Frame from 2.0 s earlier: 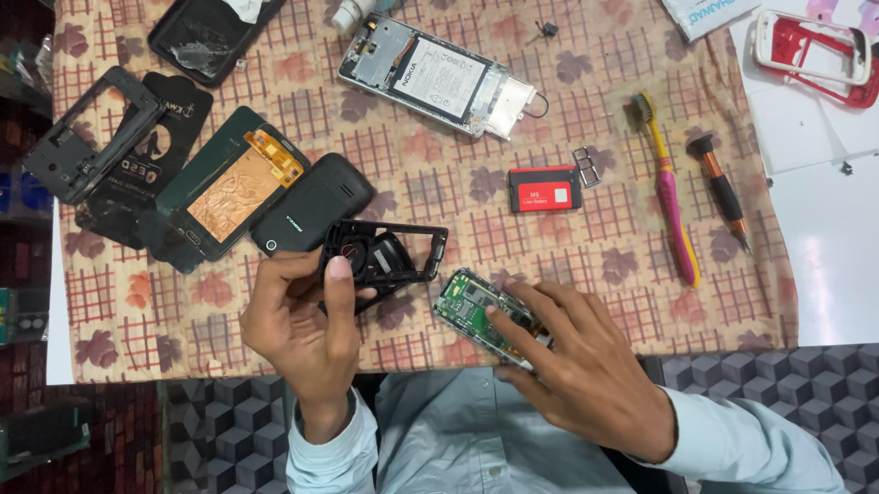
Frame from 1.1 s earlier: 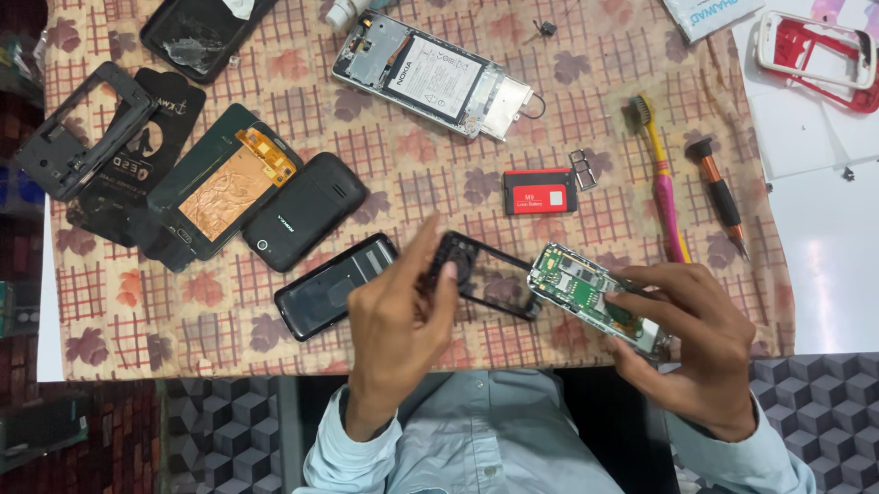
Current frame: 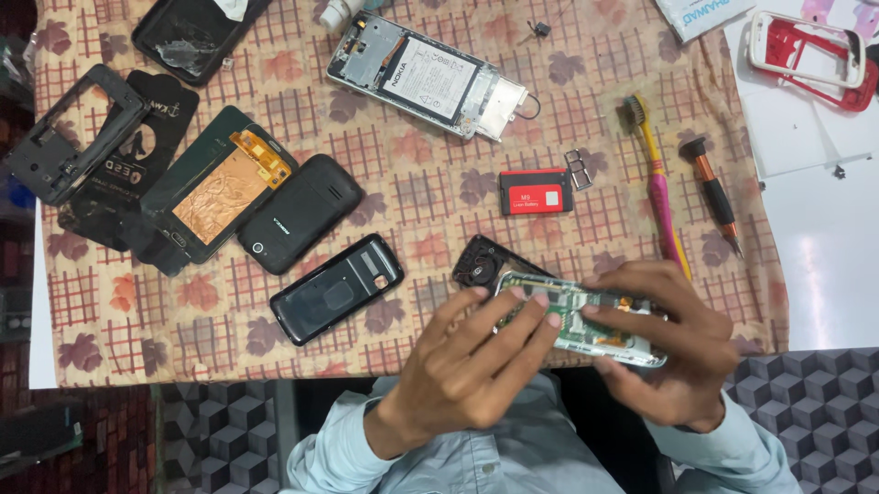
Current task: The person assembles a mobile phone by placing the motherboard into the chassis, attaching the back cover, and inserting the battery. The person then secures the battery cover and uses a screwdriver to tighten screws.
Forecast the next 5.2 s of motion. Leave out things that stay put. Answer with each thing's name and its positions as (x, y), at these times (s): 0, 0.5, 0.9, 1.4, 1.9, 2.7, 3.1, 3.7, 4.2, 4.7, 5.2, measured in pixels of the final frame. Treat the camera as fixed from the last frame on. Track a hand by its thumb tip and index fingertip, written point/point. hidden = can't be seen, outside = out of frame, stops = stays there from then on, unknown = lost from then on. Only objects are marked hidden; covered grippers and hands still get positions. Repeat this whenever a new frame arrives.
green phone motherboard: (580, 320) (534, 357) (510, 334) (505, 308) (513, 273) (559, 255) (559, 255) (559, 255) (500, 263) (451, 265) (418, 260)
silver-edged phone front chassis: (580, 325) (532, 368) (485, 374) (463, 365) (404, 348) (331, 225) (396, 258) (410, 245) (453, 273) (444, 267) (421, 261)
left hand: (535, 345)/(547, 320) (504, 368)/(515, 351) (473, 325)/(481, 300) (455, 340)/(478, 295) (421, 305)/(421, 256) (307, 233)/(310, 162) (357, 247)/(372, 186) (415, 279)/(386, 205) (466, 293)/(444, 218) (435, 281)/(405, 214) (405, 286)/(365, 249)
right hand: (598, 360)/(593, 303) (550, 421)/(549, 352) (508, 394)/(520, 308) (533, 308)/(523, 295) (549, 281)/(546, 262) (589, 266)/(586, 248) (589, 267)/(588, 249) (589, 268)/(586, 250) (528, 278)/(535, 259) (508, 291)/(491, 280) (458, 308)/(448, 281)

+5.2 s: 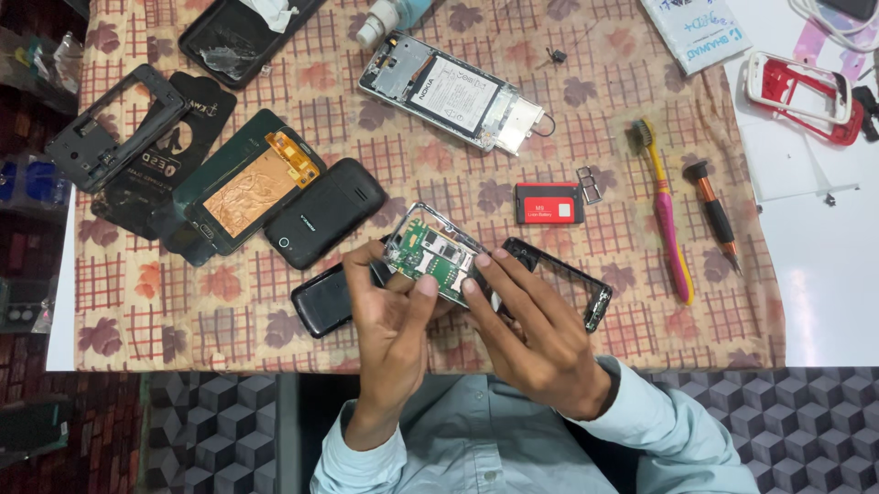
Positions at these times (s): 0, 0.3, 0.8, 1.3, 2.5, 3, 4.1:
green phone motherboard: (442, 259) (452, 265) (456, 282) (459, 296) (462, 305) (456, 308) (458, 346)
silver-edged phone front chassis: (445, 261) (452, 268) (456, 285) (459, 296) (462, 305) (456, 311) (458, 346)
left hand: (428, 284)/(392, 248) (430, 288)/(418, 265) (430, 316)/(431, 255) (450, 333)/(421, 242) (452, 337)/(437, 259) (440, 330)/(430, 263) (457, 344)/(450, 327)
right hand: (477, 308)/(470, 279) (480, 310)/(479, 284) (492, 320)/(482, 298) (493, 329)/(484, 309) (495, 341)/(493, 312) (495, 345)/(485, 319) (502, 352)/(492, 312)

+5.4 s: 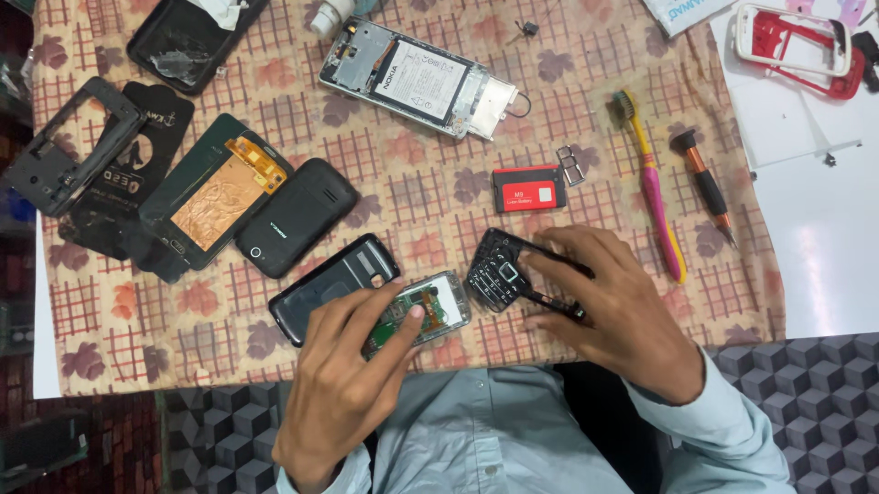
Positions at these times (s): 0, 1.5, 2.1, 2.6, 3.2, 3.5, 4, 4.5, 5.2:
black phone rear housing frame: (538, 272) (581, 262) stops
green phone motherboard: (409, 316) (460, 309) (458, 282) (460, 291) (451, 321) (451, 323) (454, 324) (471, 324) (454, 246)
silver-edged phone front chassis: (412, 318) (463, 310) (461, 283) (463, 294) (455, 323) (455, 324) (458, 325) (462, 319) (472, 314)
black phone keypad: (497, 279) (543, 271) (543, 271) (543, 271) (543, 271) (543, 271) (543, 271) (543, 271) hidden
left hand: (409, 354)/(418, 307) (440, 348)/(456, 313) (426, 292)/(441, 255) (410, 325)/(435, 291) (434, 359)/(436, 313) (434, 359)/(436, 311) (427, 357)/(450, 303) (454, 374)/(460, 310) (452, 343)/(447, 282)
right hand: (534, 322)/(529, 257) (506, 333)/(476, 298) (494, 282)/(484, 265) (511, 294)/(488, 280) (503, 350)/(481, 314) (485, 349)/(475, 308) (487, 350)/(483, 294) (508, 333)/(488, 299) (490, 254)/(491, 219)

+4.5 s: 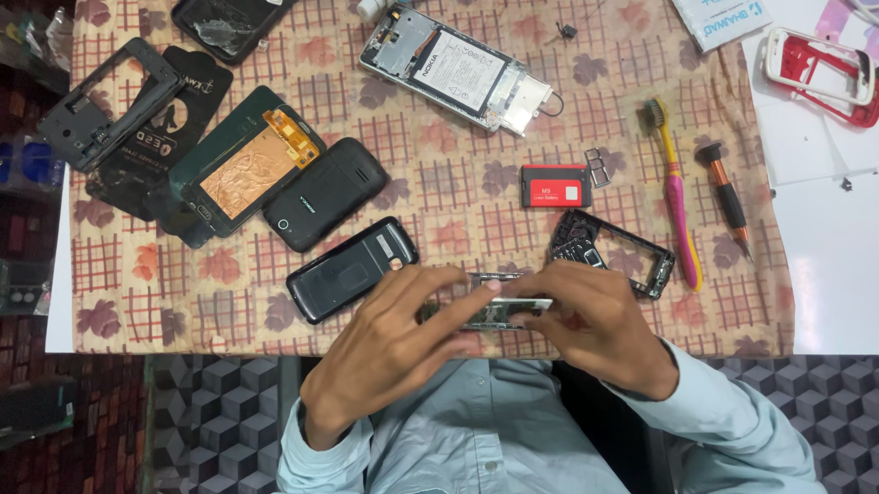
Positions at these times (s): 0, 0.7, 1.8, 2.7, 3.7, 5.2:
green phone motherboard: (494, 306) (483, 228) stops
silver-edged phone front chassis: (489, 299) (497, 296) (497, 297) (484, 318) (486, 316) (507, 309)
black phone keypad: (578, 254) hidden hidden (469, 317) (472, 319) (480, 311)
left hand: (475, 354)/(489, 290) (473, 324)/(477, 262) (486, 350)/(481, 265) (473, 356)/(462, 272) (474, 353)/(475, 301) (468, 353)/(477, 320)
right hand: (526, 319)/(511, 284) (515, 241)/(519, 206) (549, 317)/(532, 304) (486, 348)/(479, 292) (513, 341)/(486, 307) (506, 272)/(490, 233)

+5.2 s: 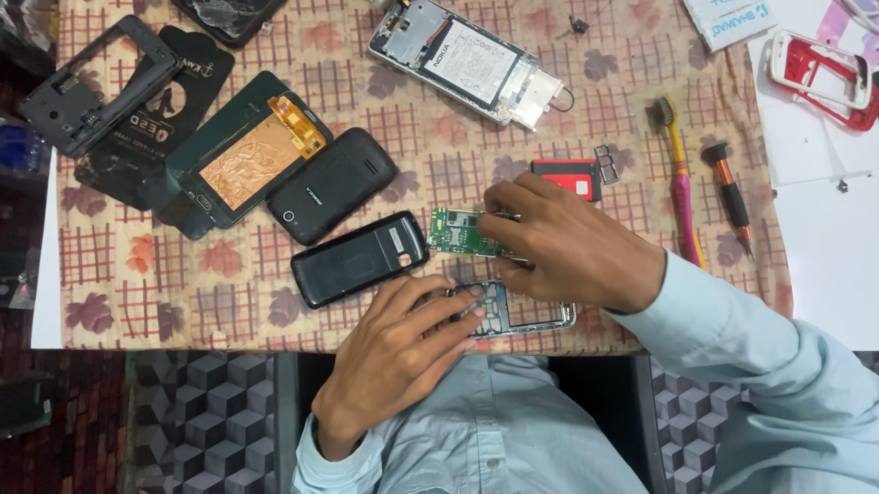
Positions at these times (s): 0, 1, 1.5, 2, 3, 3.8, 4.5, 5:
green phone motherboard: (483, 233) (502, 242) (507, 310) (501, 308) (517, 296) (524, 279) (514, 298) (510, 300)
silver-edged phone front chassis: (505, 309) (503, 308) (505, 313) (501, 311) (514, 301) (522, 283) (513, 302) (510, 303)
left hand: (466, 352)/(475, 320) (459, 352)/(469, 322) (471, 355)/(463, 291) (467, 347)/(461, 285) (500, 351)/(495, 305) (514, 319)/(536, 290) (498, 345)/(490, 304) (483, 345)/(483, 315)
right hand: (504, 271)/(490, 232) (518, 263)/(498, 235) (535, 340)/(512, 303) (529, 339)/(506, 301) (574, 323)/(566, 290) (567, 316)/(562, 285) (545, 332)/(534, 297) (549, 330)/(531, 294)

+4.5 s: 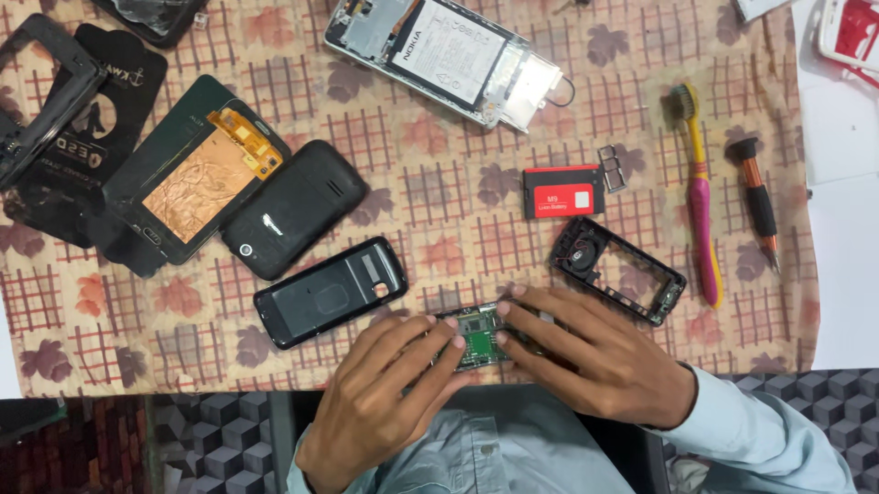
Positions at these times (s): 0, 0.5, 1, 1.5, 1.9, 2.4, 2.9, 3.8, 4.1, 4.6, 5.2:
black phone rear housing frame: (618, 270) (618, 270) (618, 270) (605, 274) (614, 280) (645, 298) (556, 362) (503, 377) (509, 382) (508, 390) (502, 395)
left hand: (467, 384)/(458, 340) (452, 383)/(451, 350) (453, 380)/(455, 346) (464, 382)/(459, 346) (464, 383)/(462, 348) (491, 397)/(487, 381) (496, 409)/(501, 360) (477, 404)/(486, 373) (484, 401)/(497, 384) (479, 393)/(478, 366) (466, 402)/(470, 380)
right hand: (520, 368)/(507, 332) (526, 363)/(504, 328) (521, 362)/(503, 329) (594, 293)/(603, 229) (602, 289)/(604, 218) (637, 293)/(654, 242) (536, 421)/(544, 412) (529, 380)/(512, 356) (516, 394)/(501, 354) (525, 395)/(506, 374) (513, 441)/(505, 366)

